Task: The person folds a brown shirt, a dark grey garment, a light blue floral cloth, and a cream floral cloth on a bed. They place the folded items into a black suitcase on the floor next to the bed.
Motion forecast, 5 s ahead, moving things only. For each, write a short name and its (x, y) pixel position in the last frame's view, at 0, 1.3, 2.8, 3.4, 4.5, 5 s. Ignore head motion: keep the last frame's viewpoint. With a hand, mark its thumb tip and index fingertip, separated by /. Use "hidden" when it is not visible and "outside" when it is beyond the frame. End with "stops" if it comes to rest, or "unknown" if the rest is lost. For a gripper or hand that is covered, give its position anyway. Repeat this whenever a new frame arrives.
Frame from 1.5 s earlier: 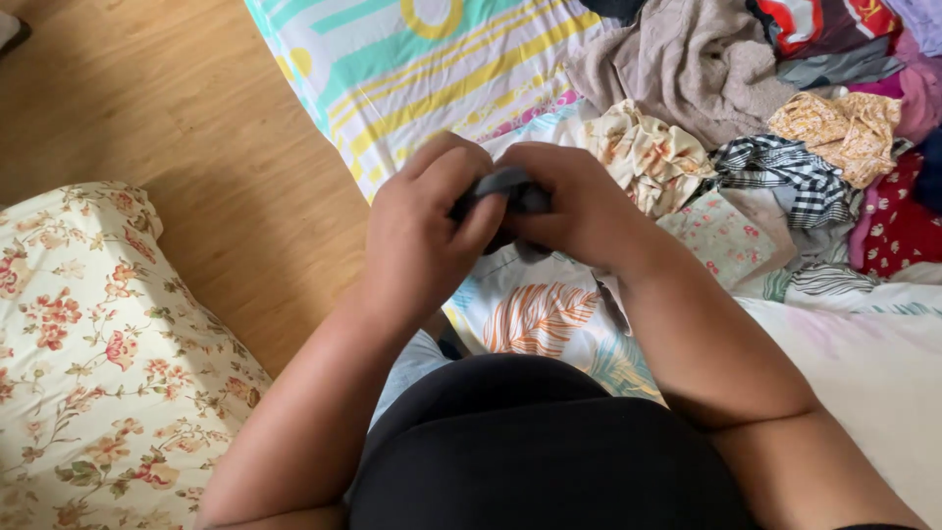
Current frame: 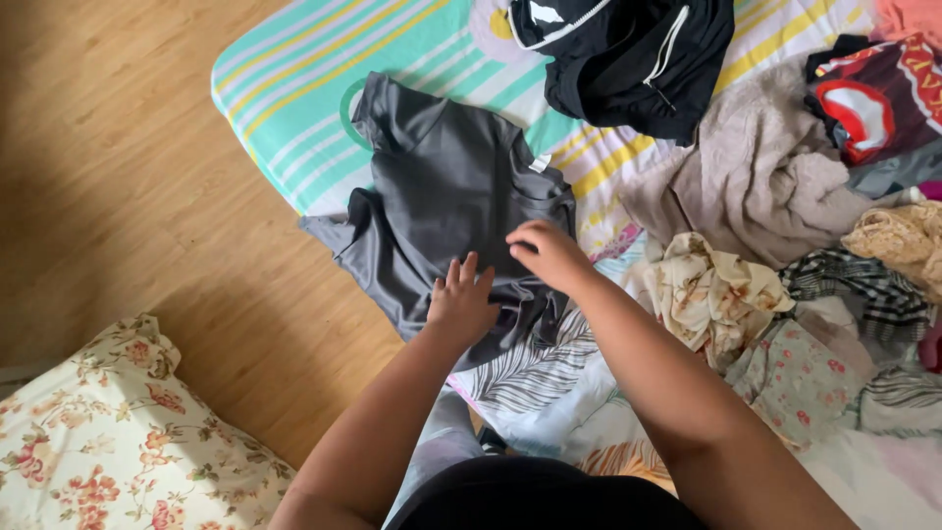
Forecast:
dark grey t-shirt: (449, 213) (519, 311) outside outside outside outside
left hand: (497, 313)/(488, 269) (435, 349)/(430, 333) outside outside outside outside
right hand: (513, 253)/(510, 241) (641, 315)/(636, 283) outside outside outside outside

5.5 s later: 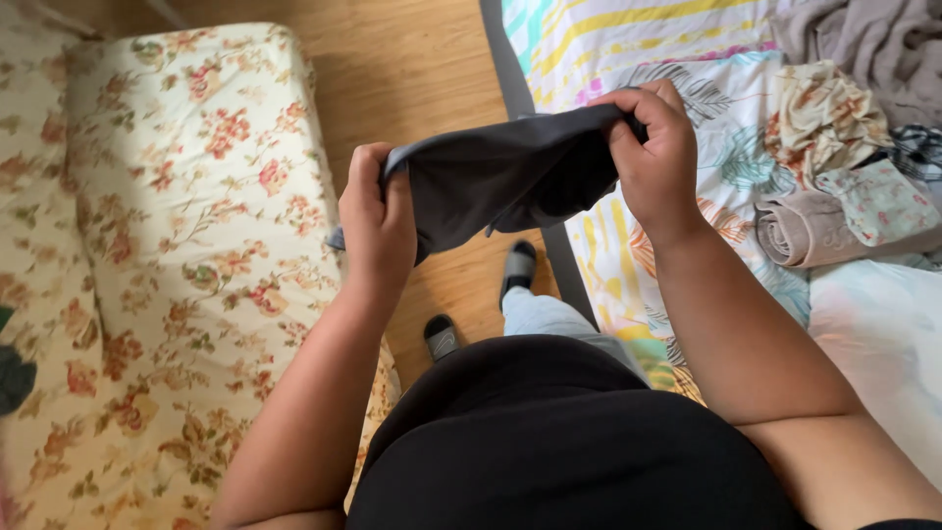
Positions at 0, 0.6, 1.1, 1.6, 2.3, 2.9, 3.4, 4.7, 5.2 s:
dark grey t-shirt: (497, 174) outside outside outside outside outside (697, 15) (707, 16) outside
left hand: (398, 168)/(396, 157) outside (546, 88)/(549, 56) (629, 80)/(635, 68) (691, 28)/(675, 15) outside (621, 19)/(621, 0) (579, 53)/(586, 47) outside
right hand: (614, 122)/(602, 109) outside (759, 90)/(761, 71) (736, 80)/(738, 64) (725, 14)/outside outside (743, 3)/(755, 2) (657, 51)/(658, 17) outside

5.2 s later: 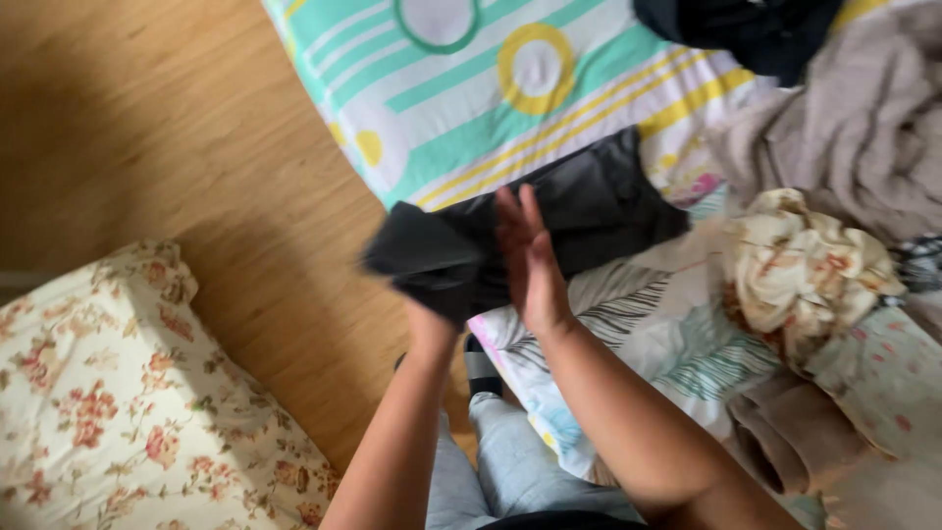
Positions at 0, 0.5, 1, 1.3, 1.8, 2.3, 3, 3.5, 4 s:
dark grey t-shirt: (537, 224) (540, 225) (588, 229) (500, 229) (421, 211) (442, 232) (442, 325) outside outside
left hand: (444, 253)/(420, 215) (506, 268)/(489, 233) (493, 272)/(489, 221) (442, 240)/(432, 227) (443, 324)/(444, 310) (413, 255)/(394, 255) (371, 338)/(407, 331) outside outside
right hand: (526, 245)/(527, 189) (688, 198)/(656, 183) (522, 239)/(490, 192) (524, 171)/(508, 151) (533, 273)/(525, 269) (471, 211)/(490, 190) (468, 315)/(444, 293) outside/(392, 509) outside

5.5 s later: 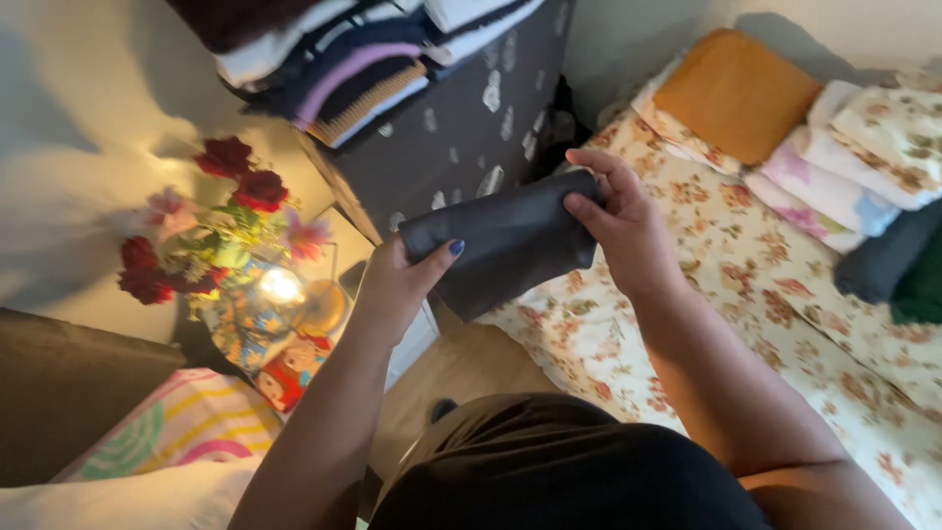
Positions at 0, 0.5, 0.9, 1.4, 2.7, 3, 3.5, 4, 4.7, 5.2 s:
dark grey t-shirt: (508, 243) (484, 217) outside (392, 55) (261, 24) (261, 24) (261, 24) (261, 24) hidden hidden
left hand: (453, 247)/(454, 238) (400, 233)/(370, 177) outside (320, 93)/(316, 46) (266, 56)/(203, 12) (284, 87)/(205, 39) (293, 289)/(224, 262) (324, 380)/(260, 366) (295, 467)/(234, 455) outside
right hand: (570, 197)/(576, 153) (555, 175)/(550, 134) outside outside (286, 40)/outside (302, 83)/(231, 34) (313, 296)/(249, 261) (356, 388)/(295, 358) (330, 466)/(264, 443) outside

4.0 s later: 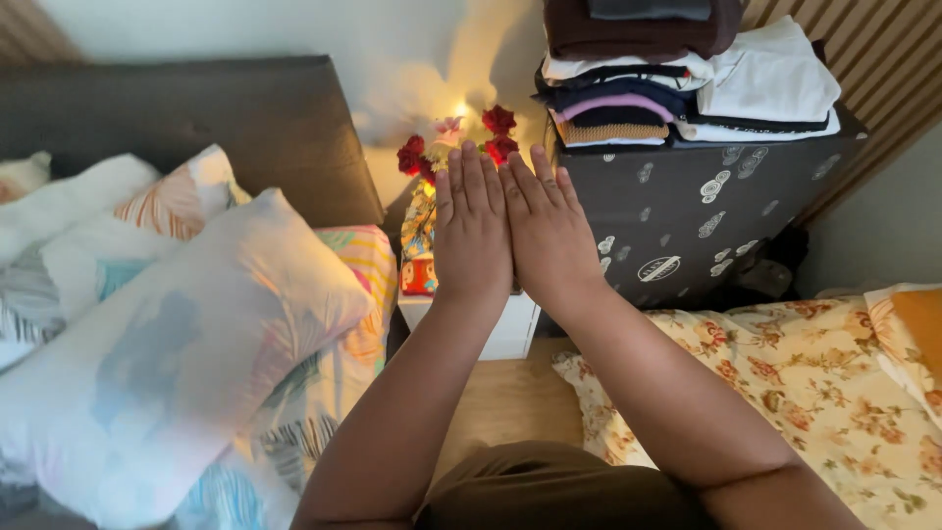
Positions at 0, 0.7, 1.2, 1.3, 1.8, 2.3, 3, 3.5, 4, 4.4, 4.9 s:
light blue floral cloth: hidden (98, 490) (98, 490) (98, 490) (98, 490) outside outside (307, 425) (452, 364) (468, 287) (534, 258)
left hand: (495, 203)/(480, 153) (423, 235)/(408, 189) (276, 361)/(233, 315) (256, 397)/(211, 353) (178, 511)/(124, 498) outside (84, 527)/(95, 529) (310, 417)/(250, 389) (389, 345)/(379, 316) (410, 256)/(417, 237) (514, 250)/(504, 211)
right hand: (516, 221)/(508, 165) (447, 253)/(433, 198) (303, 358)/(261, 307) (285, 399)/(242, 343) (173, 504)/(131, 482) (159, 529)/(120, 495) outside/(122, 478) (316, 375)/(297, 362) (456, 281)/(442, 273) (494, 231)/(485, 222) (534, 222)/(521, 224)

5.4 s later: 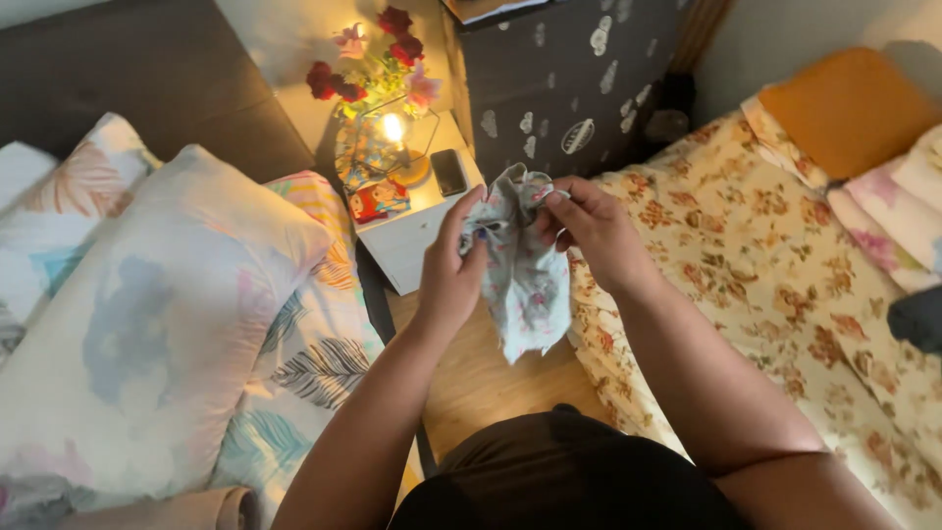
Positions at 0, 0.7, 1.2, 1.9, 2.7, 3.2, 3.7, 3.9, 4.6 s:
light blue floral cloth: (521, 265) (518, 220) (505, 266) (511, 250) (554, 265) (539, 259) (519, 257) (520, 268) (502, 182)
left hand: (482, 237)/(477, 187) (455, 159)/(467, 119) (466, 208)/(475, 206) (471, 219)/(442, 150) (514, 259)/(548, 249) (492, 237)/(517, 225) (466, 204)/(483, 195) (464, 201)/(480, 196) (516, 246)/(544, 253)
right hand: (552, 200)/(540, 206) (659, 167)/(574, 156) (572, 232)/(556, 211) (584, 209)/(596, 199) (622, 166)/(614, 161) (632, 160)/(606, 163) (573, 232)/(561, 218) (568, 237)/(551, 226) (550, 211)/(531, 198)

